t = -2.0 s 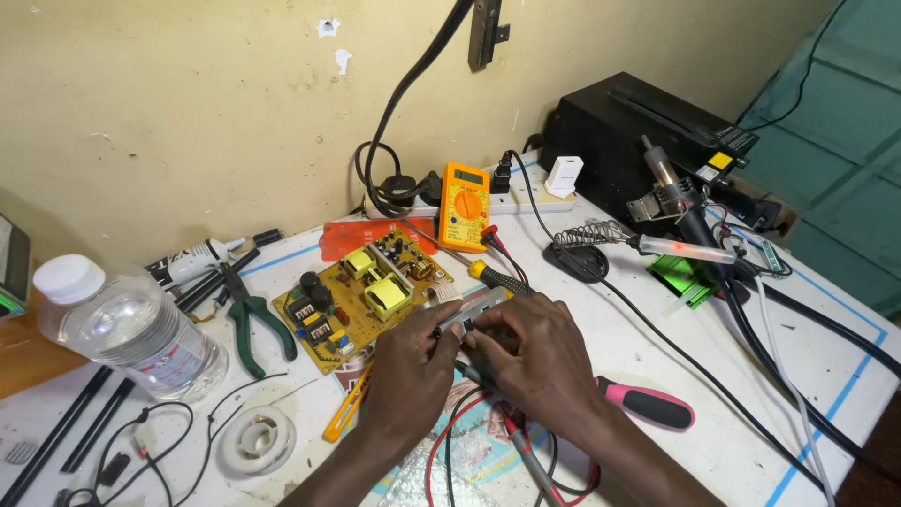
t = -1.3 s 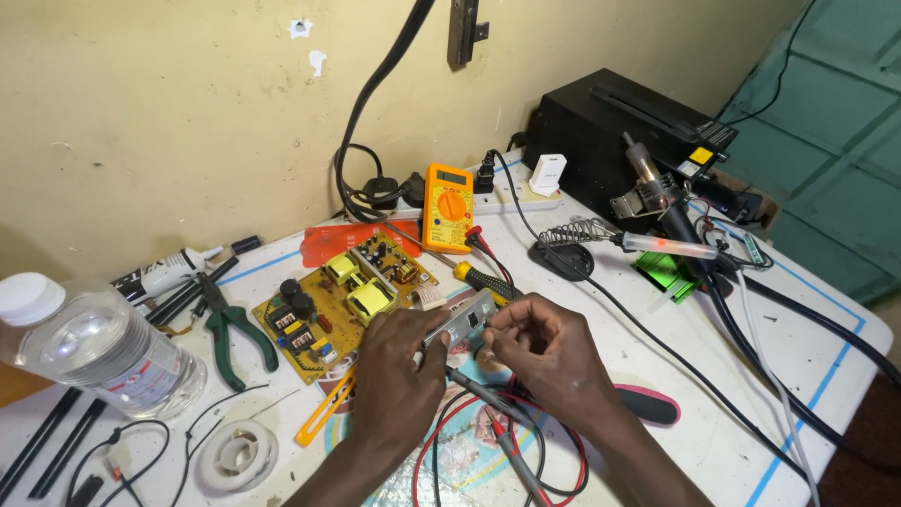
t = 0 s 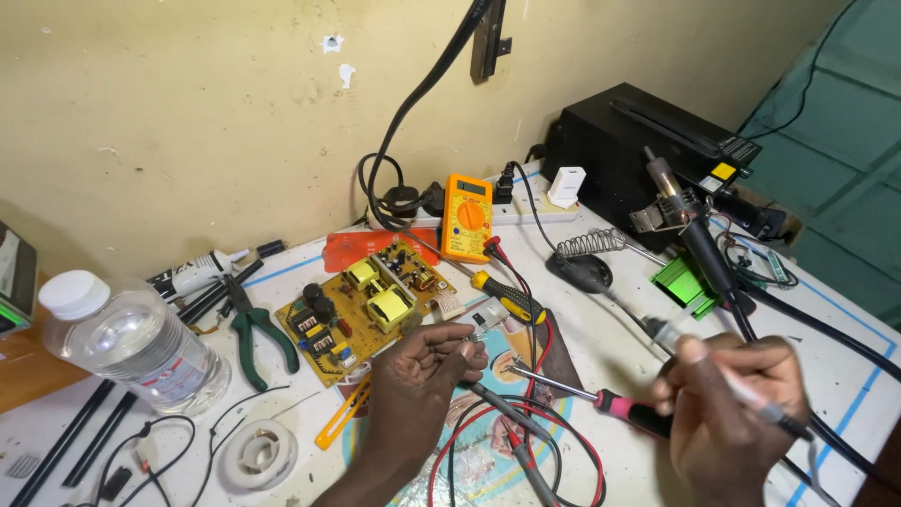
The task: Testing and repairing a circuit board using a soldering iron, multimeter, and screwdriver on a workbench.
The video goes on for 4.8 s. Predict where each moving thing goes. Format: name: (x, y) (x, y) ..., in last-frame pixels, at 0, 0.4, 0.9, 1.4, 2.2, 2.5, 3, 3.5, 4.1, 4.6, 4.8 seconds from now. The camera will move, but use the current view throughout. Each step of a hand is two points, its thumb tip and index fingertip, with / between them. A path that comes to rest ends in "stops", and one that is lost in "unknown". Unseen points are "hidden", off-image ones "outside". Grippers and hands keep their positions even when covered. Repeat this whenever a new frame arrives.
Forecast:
soldering iron with clear handle: (697, 358) (613, 421) (611, 422) (626, 408) (626, 409) (626, 409) (649, 391) (627, 411) (626, 407) (640, 404) (627, 407)
right hand: (691, 348)/(721, 362) (587, 412)/(594, 391) (584, 414)/(588, 390) (596, 392)/(606, 373) (599, 410)/(600, 382) (602, 411)/(603, 383) (628, 387)/(632, 365) (603, 411)/(605, 385) (601, 406)/(603, 381) (616, 403)/(618, 376) (606, 407)/(610, 383)

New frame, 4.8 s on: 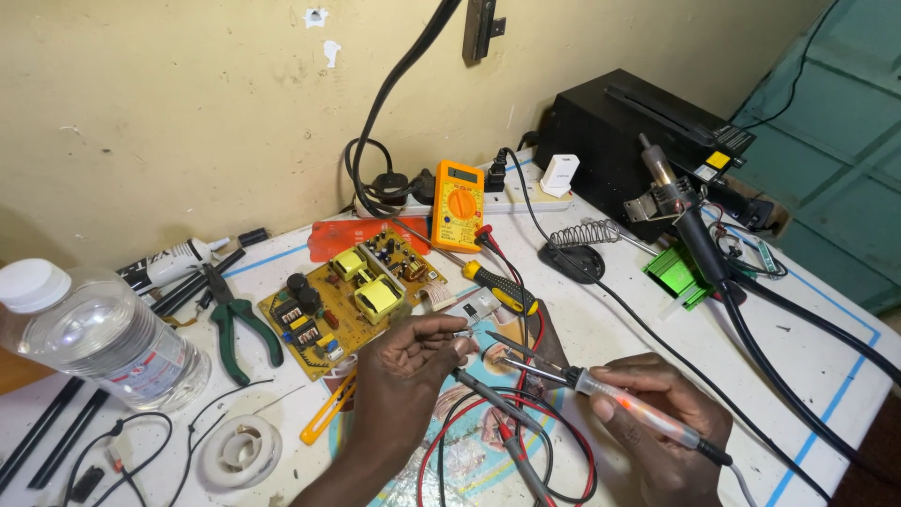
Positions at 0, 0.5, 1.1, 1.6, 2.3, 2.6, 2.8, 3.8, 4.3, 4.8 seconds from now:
soldering iron with clear handle: (619, 400) (613, 402) (618, 399) (618, 396) (614, 404) (634, 396) (636, 400) (656, 381) (643, 380) (649, 381)
small black transistor: (466, 334) (468, 335) (467, 333) (469, 337) (470, 338) (469, 337) (470, 340) (476, 362) hidden hidden
left hand: (471, 345)/(467, 321) (469, 344)/(468, 326) (469, 344)/(468, 324) (470, 345)/(471, 332) (470, 345)/(471, 331) (464, 344)/(468, 331) (470, 347)/(470, 332) (477, 371)/(479, 365) (450, 336)/(476, 301) (449, 330)/(463, 336)
right hand: (597, 400)/(602, 376) (592, 404)/(592, 379) (594, 399)/(595, 372) (586, 390)/(593, 371) (591, 405)/(593, 381) (610, 392)/(612, 368) (612, 396)/(615, 373) (633, 371)/(639, 354) (619, 367)/(623, 355) (625, 368)/(625, 355)

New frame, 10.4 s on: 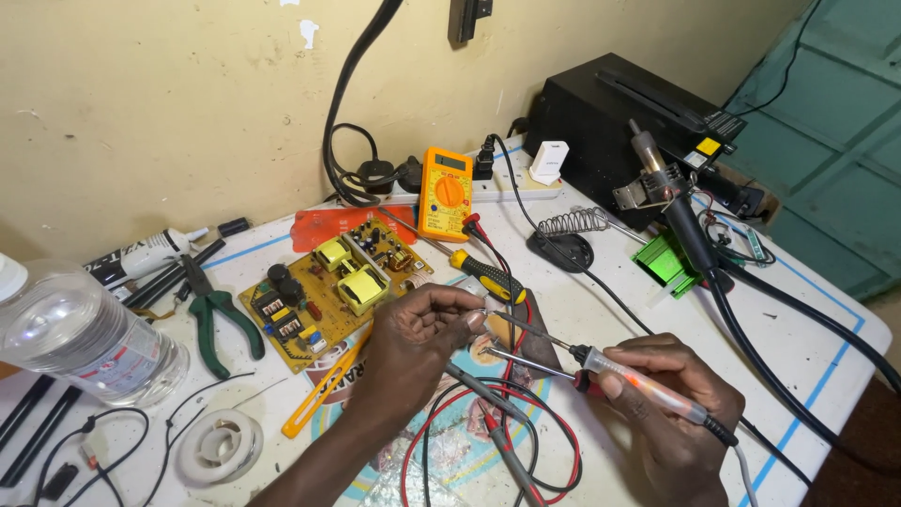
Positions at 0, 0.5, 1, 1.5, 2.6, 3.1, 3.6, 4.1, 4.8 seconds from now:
soldering iron with clear handle: (632, 379) (630, 379) (660, 373) (640, 369) (668, 218) (657, 230) stops
small black transistor: (481, 311) (480, 313) (483, 316) (484, 319) (480, 305) (479, 302) (469, 291) (461, 287) (459, 293)
left hand: (478, 323)/(481, 306) (481, 322)/(484, 307) (482, 324)/(485, 309) (481, 324)/(483, 311) (477, 313)/(481, 294) (478, 312)/(482, 295) (460, 298)/(469, 278) (451, 286)/(467, 289) (459, 304)/(463, 284)
right hand: (606, 375)/(614, 353) (604, 379)/(613, 354) (641, 371)/(649, 348) (612, 367)/(625, 347) (657, 208)/(640, 227) (746, 292)/(730, 278) (770, 275)/(752, 237) (468, 298)/(474, 283) (468, 294)/(466, 290)

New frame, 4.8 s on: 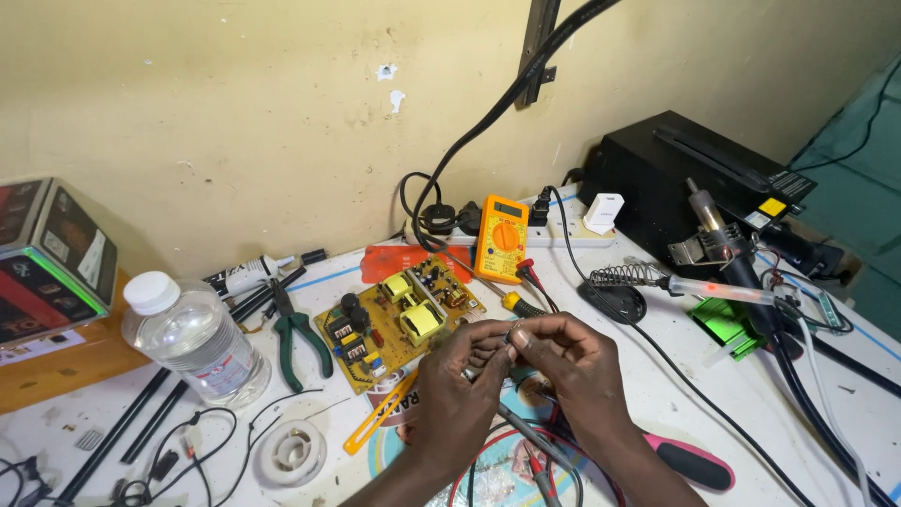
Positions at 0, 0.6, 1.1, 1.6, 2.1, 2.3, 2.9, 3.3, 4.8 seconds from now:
left hand: (508, 348)/(513, 329) (447, 342)/(455, 333) (501, 400)/(504, 375) (423, 370)/(417, 369) (434, 408)/(435, 395) (419, 378)/(435, 363) (424, 368)/(435, 356) (425, 347)/(408, 363) (424, 413)/(438, 412)
right hand: (518, 339)/(515, 334) (532, 333)/(542, 315) (566, 319)/(547, 314) (528, 361)/(506, 338) (485, 430)/(459, 412) (450, 444)/(432, 439) (466, 431)/(454, 420) (521, 373)/(515, 359) (499, 402)/(502, 398)

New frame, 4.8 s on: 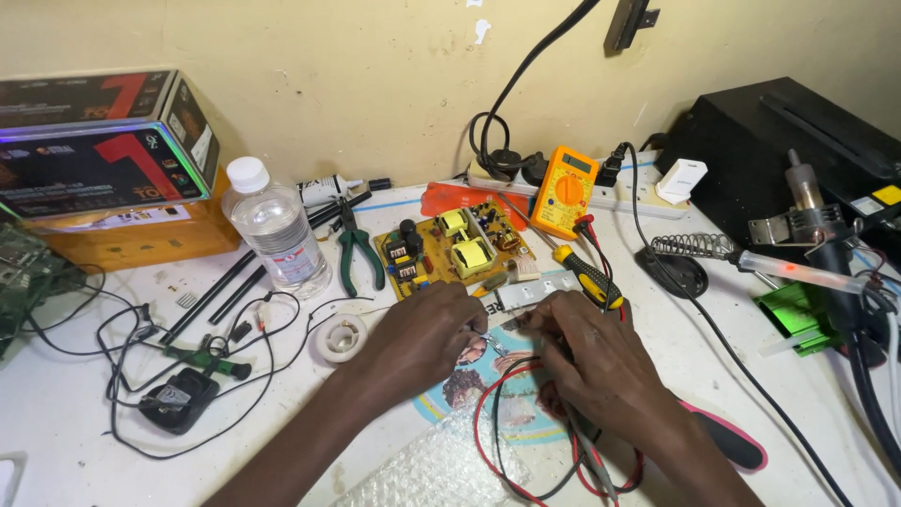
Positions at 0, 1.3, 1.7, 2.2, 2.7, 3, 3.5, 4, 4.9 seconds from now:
grey multimeter probe with black lead: hidden (734, 263) (707, 281) (660, 290) (584, 347) (574, 349) (549, 359) (555, 357) (557, 342)
grey multimeter probe with red lead: (591, 455) (591, 455) (612, 454) (623, 471) (503, 343) (495, 357) (438, 319) (453, 327) (454, 310)
left hand: (462, 336)/(475, 338) (502, 331)/(505, 322) (534, 413)/(581, 413) (590, 440)/(622, 427) (455, 355)/(500, 328) (451, 352)/(468, 320) (469, 319)/(481, 310) (490, 335)/(495, 328) (494, 329)/(496, 323)
right hand: (535, 337)/(538, 335) (784, 227)/(720, 247) (734, 244)/(702, 275) (665, 274)/(659, 286) (524, 361)/(524, 347) (522, 344)/(519, 343) (506, 348)/(502, 332) (558, 375)/(520, 350) (541, 346)/(508, 334)

